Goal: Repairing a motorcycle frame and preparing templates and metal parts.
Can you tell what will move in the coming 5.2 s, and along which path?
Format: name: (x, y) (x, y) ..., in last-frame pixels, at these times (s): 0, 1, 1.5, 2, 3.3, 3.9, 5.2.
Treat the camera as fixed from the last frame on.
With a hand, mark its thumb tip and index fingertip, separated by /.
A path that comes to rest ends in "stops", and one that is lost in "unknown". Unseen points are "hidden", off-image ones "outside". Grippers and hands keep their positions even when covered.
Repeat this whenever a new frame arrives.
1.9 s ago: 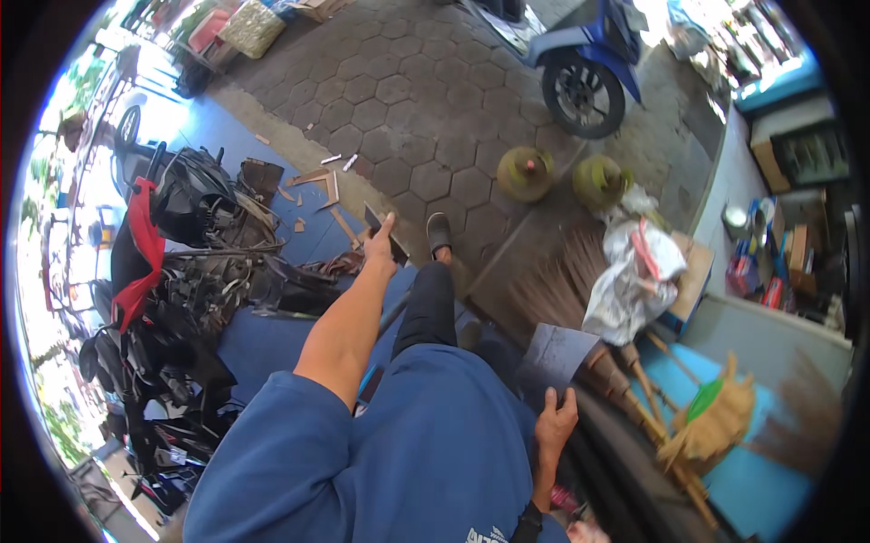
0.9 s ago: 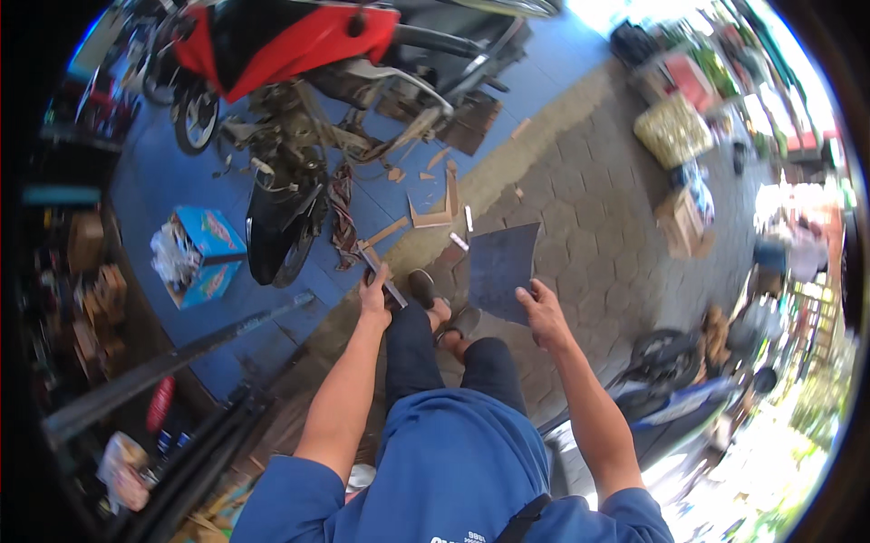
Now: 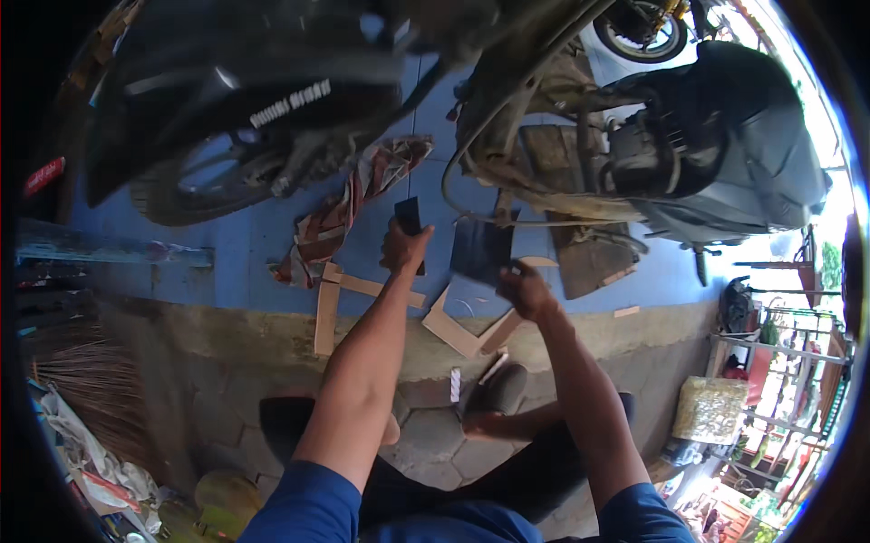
flat dark metal plate: (483, 248) (476, 155) (485, 159) (493, 176) (485, 192) (467, 168) (441, 176)
bent metal channel piece: (409, 228) (432, 236) stops
left hand: (434, 229)/(399, 221) (467, 160)/(472, 151) (472, 150)/(478, 137) (464, 138)/(478, 135) (449, 136)/(456, 135) (451, 123)/(465, 121) (423, 142)/(433, 134)
right hand: (503, 274)/(503, 264) (531, 199)/(528, 180) (535, 199)/(535, 185) (533, 199)/(528, 189) (510, 202)/(507, 194) (520, 194)/(516, 181) (477, 197)/(476, 189)

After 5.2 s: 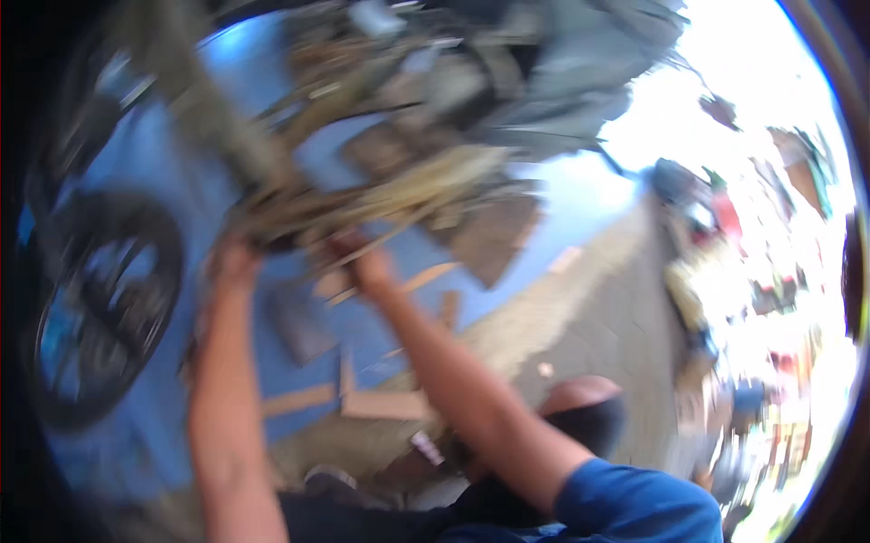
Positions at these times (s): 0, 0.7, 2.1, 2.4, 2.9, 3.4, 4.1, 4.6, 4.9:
flat dark metal plate: (283, 242) (300, 227) (223, 260) (250, 252) (275, 234) (327, 210) (295, 235) (336, 235) (332, 230)
left hand: (242, 217)/(252, 202) (235, 232)/(244, 217) (196, 281)/(192, 273) (226, 257)/(220, 245) (247, 233)/(254, 230) (278, 187)/(296, 180) (265, 219)/(268, 205) (287, 229)/(287, 217) (280, 228)/(279, 210)
right hand: (333, 241)/(331, 233) (338, 237)/(329, 234) (300, 269)/(295, 261) (338, 265)/(335, 257) (337, 259)/(334, 256) (383, 206)/(372, 198) (362, 233)/(348, 224) (377, 237)/(364, 230) (379, 233)/(367, 226)

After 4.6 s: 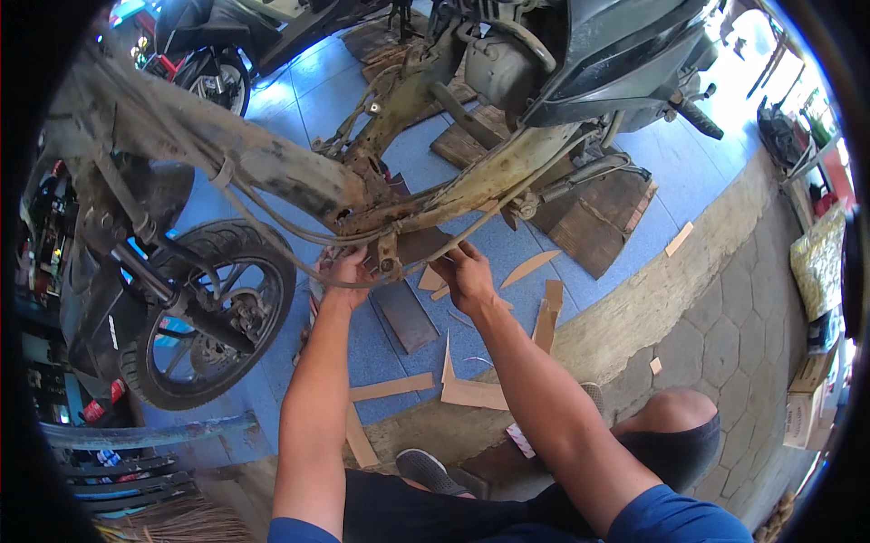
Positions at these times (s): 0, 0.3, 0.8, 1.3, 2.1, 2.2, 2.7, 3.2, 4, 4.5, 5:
flat dark metal plate: (415, 244) (412, 240) (392, 188) (385, 238) hidden hidden hidden hidden hidden hidden hidden
bent metal channel piece: (404, 316) (404, 316) (404, 316) (404, 316) (404, 316) (404, 316) (396, 312) (380, 354) (311, 220) (359, 198) (359, 199)
left hand: (368, 245)/(369, 234) (365, 244)/(362, 228) (339, 225)/(352, 212) (341, 212)/(354, 197) (330, 207)/(356, 189) (336, 208)/(359, 191) (326, 217)/(348, 199) (333, 218)/(360, 192) (354, 220)/(369, 187) (357, 215)/(374, 191) (363, 213)/(373, 193)
right hand: (451, 241)/(442, 236) (454, 238)/(444, 232) (437, 224)/(426, 221) (433, 221)/(423, 214) (428, 260)/(431, 262) (404, 308)/(420, 283) (401, 347)/(411, 308) (412, 401)/(405, 311) (329, 247)/(301, 201) (356, 199)/(325, 178) (315, 191)/(315, 185)

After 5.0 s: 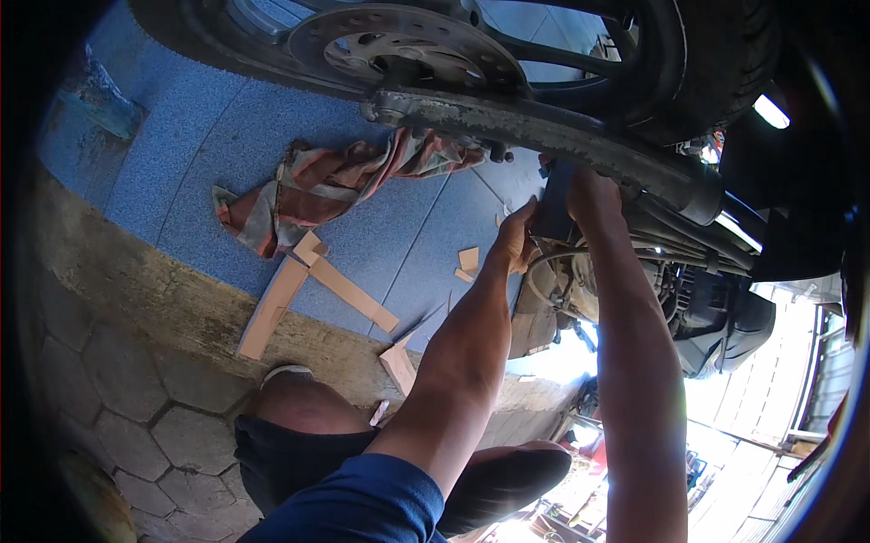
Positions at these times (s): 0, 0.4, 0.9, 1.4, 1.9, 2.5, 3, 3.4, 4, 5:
bent metal channel piece: (553, 201) (554, 200) (554, 198) (543, 188) (542, 186) (548, 193) (548, 192) (547, 194) (547, 190) (527, 201)
left hand: (531, 197)/(550, 203) (535, 198)/(554, 207) (532, 195)/(548, 200) (553, 185)/(543, 190) (555, 185)/(541, 160) (561, 189)/(542, 162) (559, 193)/(539, 165) (558, 193)/(544, 165) (552, 192)/(538, 160) (537, 180)/(546, 171)
right hand: (564, 158)/(561, 147) (563, 157)/(563, 149) (597, 207)/(589, 193) (560, 377)/(573, 362) (533, 389)/(548, 372) (510, 384)/(525, 362) (500, 375)/(514, 353) (500, 376)/(514, 353) (503, 384)/(517, 359) (510, 439)/(523, 407)

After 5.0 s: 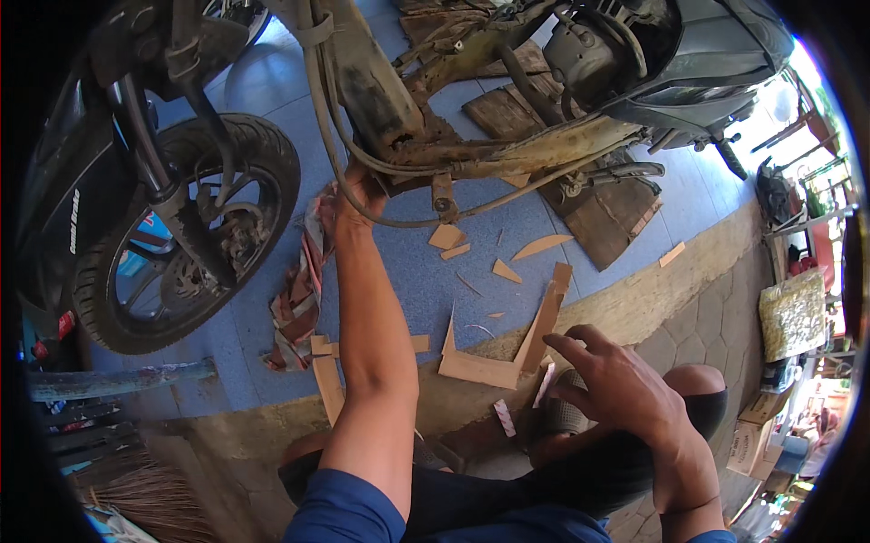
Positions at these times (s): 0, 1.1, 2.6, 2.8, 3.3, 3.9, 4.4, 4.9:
flat dark metal plate: (405, 185) (441, 176) (430, 191) (430, 188) (440, 182) (438, 206) (425, 221) (413, 248)
bent metal channel piece: (370, 174) (381, 147) (363, 183) (364, 179) (373, 177) (394, 213) (403, 260) (507, 101)
left hand: (362, 151)/(376, 129) (373, 142)/(373, 127) (345, 183)/(371, 165) (348, 181)/(374, 165) (352, 175)/(381, 161) (381, 210)/(396, 197) (341, 238)/(393, 211) (380, 225)/(361, 230)
right hand: (562, 389)/(556, 338) (535, 377)/(529, 327) (457, 334)/(450, 289) (462, 335)/(455, 291) (469, 337)/(459, 295) (412, 271)/(424, 231) (453, 288)/(453, 279) (562, 131)/(560, 128)

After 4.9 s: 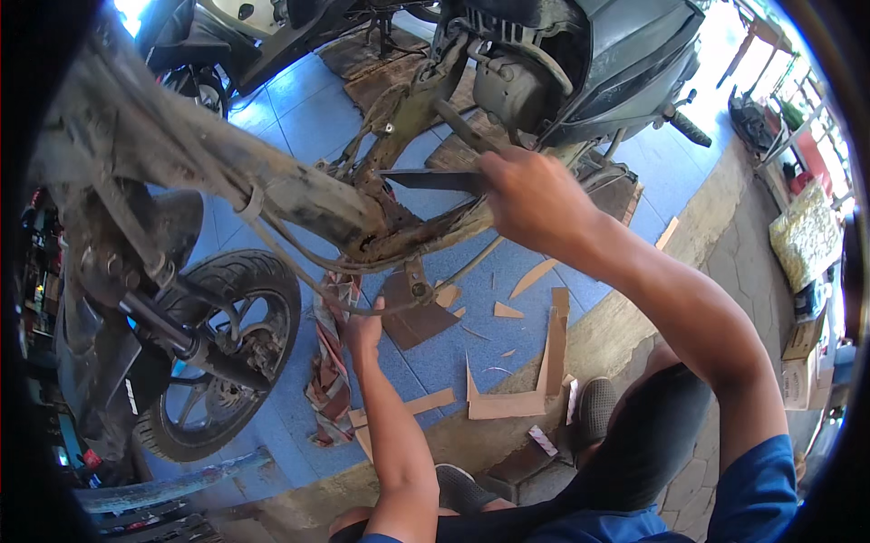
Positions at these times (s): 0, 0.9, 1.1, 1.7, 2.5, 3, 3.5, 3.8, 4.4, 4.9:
bent metal channel piece: (438, 181) (400, 192) (390, 190) (385, 196) (389, 189) (387, 195) (388, 197) (388, 200) (428, 174) (381, 195)
left hand: (378, 302)/(364, 308) (372, 175)/(350, 151) (372, 186)/(350, 166) (354, 178)/(334, 157) (354, 180)/(351, 160) (349, 174)/(344, 153) (356, 171)/(349, 150) (380, 197)/(345, 155) (351, 146)/(332, 130) (365, 245)/(343, 213)
right hand: (497, 190)/(496, 186) (413, 227)/(430, 225) (407, 238)/(427, 230) (384, 222)/(413, 218) (397, 220)/(413, 221) (395, 225)/(412, 220) (391, 226)/(419, 224) (389, 226)/(419, 221) (437, 182)/(435, 179) (379, 217)/(401, 198)

